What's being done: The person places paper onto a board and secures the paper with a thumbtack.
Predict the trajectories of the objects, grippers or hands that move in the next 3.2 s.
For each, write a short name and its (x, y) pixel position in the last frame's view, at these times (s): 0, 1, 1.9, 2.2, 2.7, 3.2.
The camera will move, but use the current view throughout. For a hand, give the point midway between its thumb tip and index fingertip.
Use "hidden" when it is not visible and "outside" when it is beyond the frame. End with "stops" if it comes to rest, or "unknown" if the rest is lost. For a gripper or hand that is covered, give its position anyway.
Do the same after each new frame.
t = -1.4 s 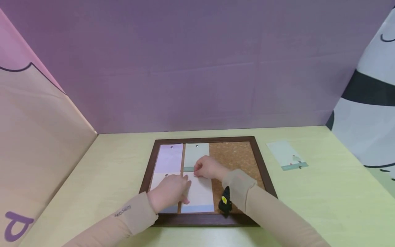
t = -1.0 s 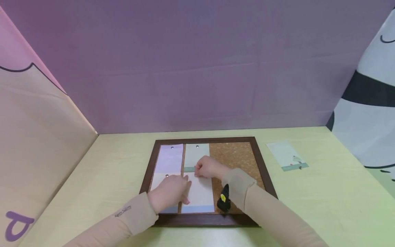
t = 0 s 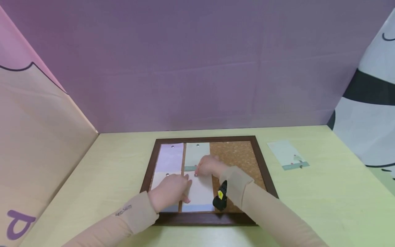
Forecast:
right hand: (198, 173) (199, 171) (194, 180) (193, 180) (197, 175) unknown

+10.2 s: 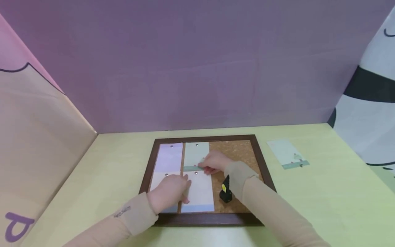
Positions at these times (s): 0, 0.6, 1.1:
right hand: (201, 168) (203, 169) (212, 170)

